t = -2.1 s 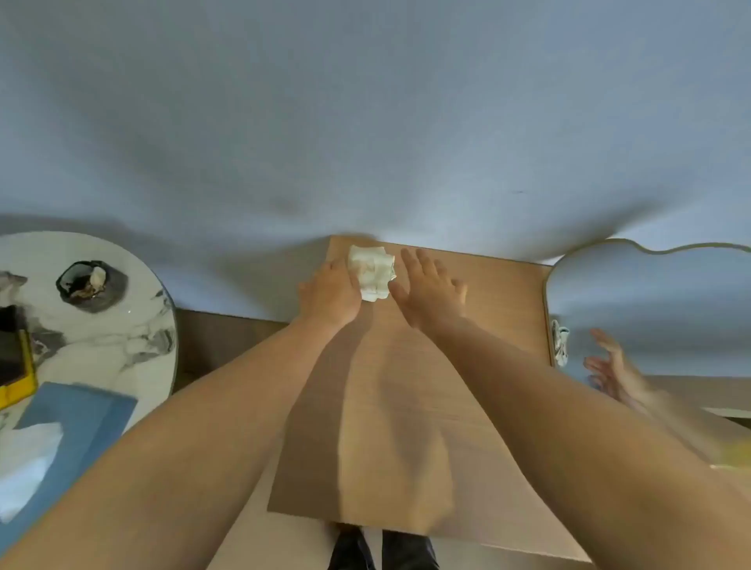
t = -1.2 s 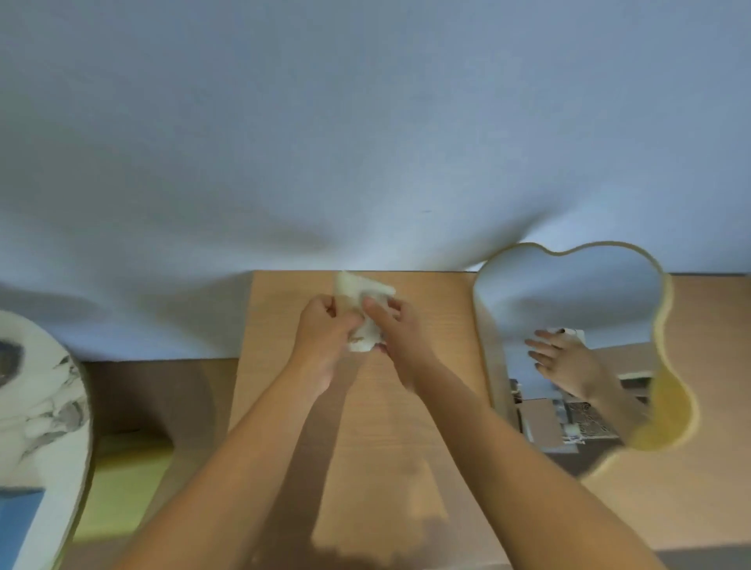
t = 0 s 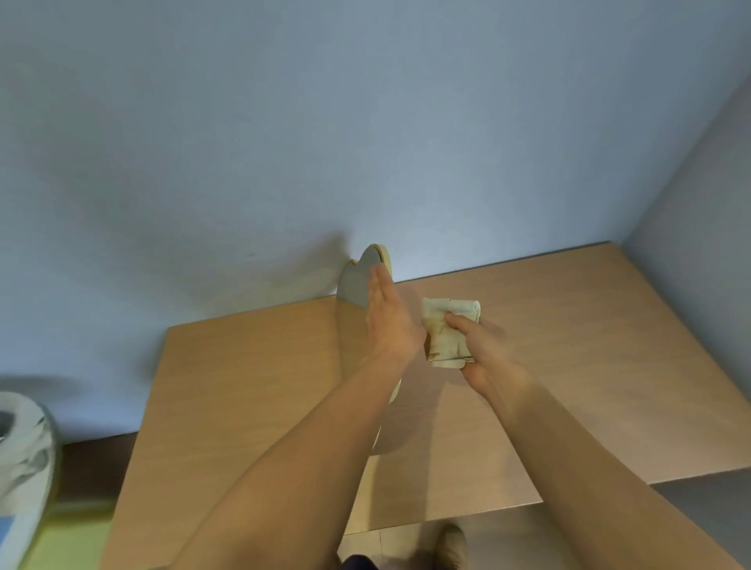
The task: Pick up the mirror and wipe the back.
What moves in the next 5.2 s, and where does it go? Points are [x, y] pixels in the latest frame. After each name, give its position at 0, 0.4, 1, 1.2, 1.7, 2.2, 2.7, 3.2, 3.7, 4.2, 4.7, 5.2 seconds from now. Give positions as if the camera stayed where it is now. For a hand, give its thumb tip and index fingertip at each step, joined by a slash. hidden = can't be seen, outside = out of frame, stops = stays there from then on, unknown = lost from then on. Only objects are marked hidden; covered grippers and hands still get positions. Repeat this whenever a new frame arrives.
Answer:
folded off-white rag: [449, 331] [423, 329] [269, 355] [224, 382] [349, 408] [250, 393] [320, 371] [320, 396] [239, 342] [276, 317] [224, 311] [348, 310]
cloud-shaped wooden mirror: [364, 338] [360, 347] [285, 349] [293, 359] [297, 366] [295, 365] [292, 368] [291, 370] [293, 376] [290, 380] [298, 386] [300, 380]
left hand: [412, 327]/[376, 266] [379, 307]/[356, 262] [254, 332]/[252, 303] [243, 336]/[245, 315] [242, 364]/[241, 331] [219, 338]/[241, 333] [214, 344]/[236, 335] [219, 352]/[230, 347] [209, 349]/[241, 340] [193, 347]/[239, 341] [244, 382]/[245, 343] [239, 380]/[241, 342]
right hand: [442, 321]/[444, 317] [416, 318]/[420, 315] [262, 368]/[271, 358] [222, 399]/[233, 367] [351, 420]/[355, 404] [254, 405]/[259, 379] [322, 389]/[325, 367] [329, 412]/[321, 378] [241, 350]/[243, 330] [282, 326]/[289, 307] [231, 316]/[224, 314] [349, 314]/[357, 303]

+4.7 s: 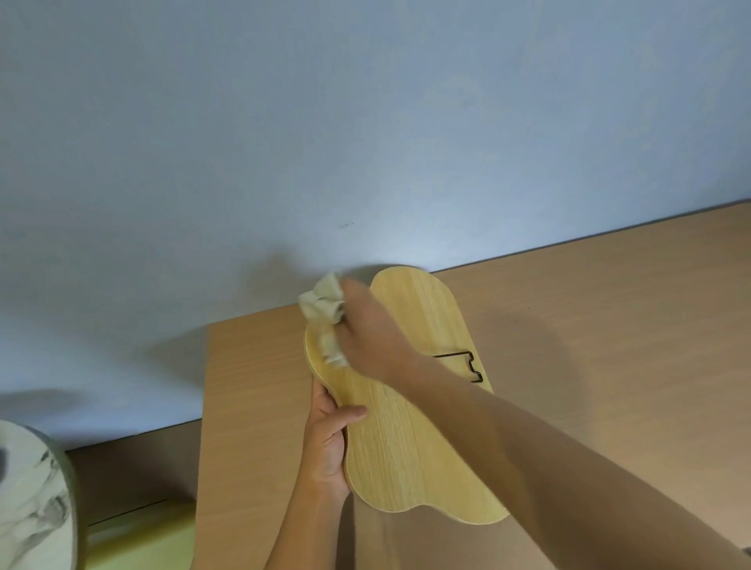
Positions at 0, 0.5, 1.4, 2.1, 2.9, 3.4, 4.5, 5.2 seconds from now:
folded off-white rag: [325, 310] [455, 295] [465, 284] [454, 309] [433, 348] [512, 350] [461, 358] [489, 330]
cloud-shaped wooden mirror: [405, 397] [406, 390] [402, 387] [400, 383] [394, 377] [398, 376] [398, 372] [424, 364]
left hand: [375, 414]/[352, 353] [363, 410]/[350, 352] [361, 412]/[345, 356] [362, 412]/[344, 355] [367, 410]/[349, 350] [370, 408]/[351, 349] [377, 407]/[358, 342] [434, 381]/[411, 297]
right hand: [338, 318]/[329, 315] [462, 300]/[467, 286] [465, 279]/[473, 279] [451, 304]/[448, 296] [432, 345]/[438, 344] [512, 352]/[517, 347] [464, 351]/[467, 354] [496, 342]/[483, 307]

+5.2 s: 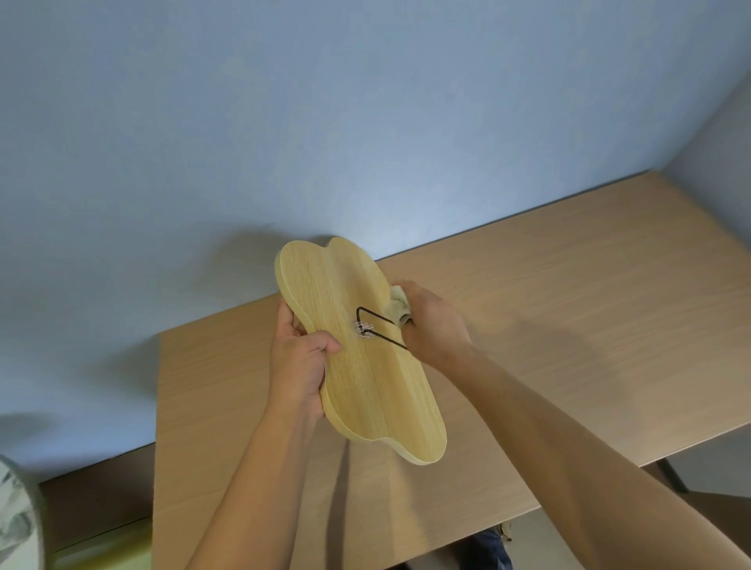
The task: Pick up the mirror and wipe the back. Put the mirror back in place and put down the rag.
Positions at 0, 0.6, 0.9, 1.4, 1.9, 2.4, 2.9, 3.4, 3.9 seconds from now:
folded off-white rag: [400, 306] [434, 308] [466, 298] [516, 279] [576, 256] [373, 200] [144, 337] [185, 350] [190, 355]
cloud-shaped wooden mirror: [361, 347] [399, 336] [424, 332] [433, 325] [446, 324] [460, 299] stops
left hand: [340, 352]/[317, 281] [423, 311]/[391, 220] [465, 290]/[427, 209] [503, 271]/[467, 202] [526, 247]/[451, 216] [366, 207]/[375, 201] [134, 348]/[147, 340] [174, 359]/[174, 369] [179, 361]/[169, 367]
right hand: [407, 316]/[394, 286] [426, 333]/[416, 306] [455, 315]/[446, 293] [484, 298]/[478, 296] [544, 243]/[548, 238] [356, 149]/[341, 156] [140, 317]/[144, 323] [183, 334]/[196, 335] [191, 337]/[208, 333]

